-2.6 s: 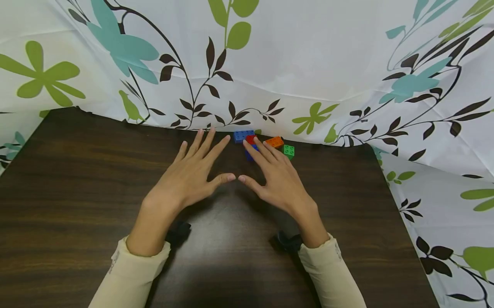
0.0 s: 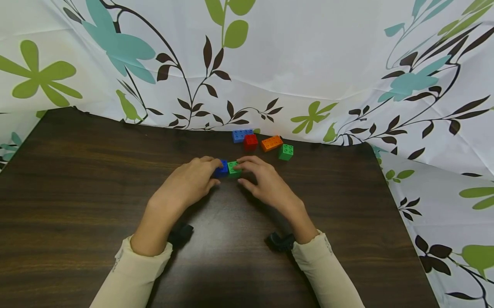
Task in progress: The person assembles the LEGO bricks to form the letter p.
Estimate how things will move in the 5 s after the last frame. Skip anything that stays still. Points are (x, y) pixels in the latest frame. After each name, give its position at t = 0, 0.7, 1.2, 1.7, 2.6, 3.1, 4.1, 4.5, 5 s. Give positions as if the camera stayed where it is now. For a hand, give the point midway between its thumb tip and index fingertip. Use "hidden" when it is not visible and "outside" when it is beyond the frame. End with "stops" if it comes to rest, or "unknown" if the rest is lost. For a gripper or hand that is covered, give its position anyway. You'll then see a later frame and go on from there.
dark blue square LEGO brick: (222, 168) (219, 177) stops

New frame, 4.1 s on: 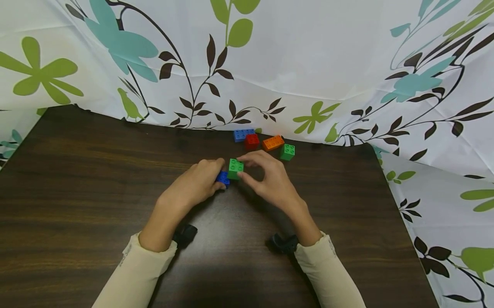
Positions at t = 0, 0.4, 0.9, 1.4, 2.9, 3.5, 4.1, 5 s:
green square LEGO brick: (235, 169) (231, 170) (227, 172) stops
right hand: (235, 169) (231, 170) (227, 173) (225, 173) (221, 174) (223, 174) (222, 174) (231, 164)

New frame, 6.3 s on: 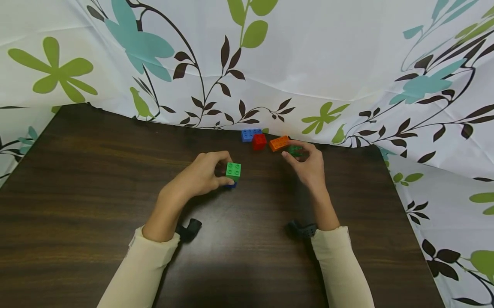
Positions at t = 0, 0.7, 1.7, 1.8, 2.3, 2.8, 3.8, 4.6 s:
orange rectangular LEGO brick: (279, 143) (279, 143) (279, 143) (279, 143) (279, 143) (279, 143) (279, 143) (274, 160)
right hand: (286, 147) (296, 148) (297, 148) (298, 148) (297, 148) (295, 149) (282, 150) (275, 157)

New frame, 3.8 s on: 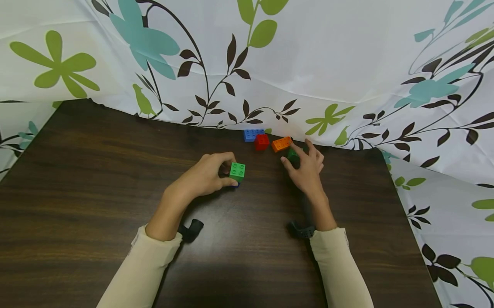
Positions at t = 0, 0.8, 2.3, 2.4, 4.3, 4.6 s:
orange rectangular LEGO brick: (282, 144) (276, 161) (269, 183) (269, 183) (269, 174) (268, 173)
right hand: (285, 151) (277, 158) (271, 186) (270, 186) (273, 175) (273, 174)

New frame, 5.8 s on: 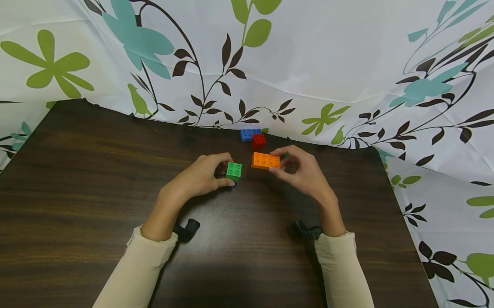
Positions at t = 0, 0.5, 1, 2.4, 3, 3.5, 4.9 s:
orange rectangular LEGO brick: (266, 161) (264, 159) (256, 159) (241, 165) stops
right hand: (271, 164) (270, 161) (262, 161) (244, 166) (242, 169) stops

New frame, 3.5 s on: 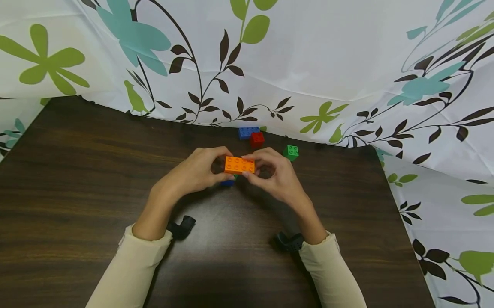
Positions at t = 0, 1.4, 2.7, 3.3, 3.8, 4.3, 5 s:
right hand: (242, 168) (243, 168) (242, 167) (252, 155) (261, 153) (273, 149) (286, 148)

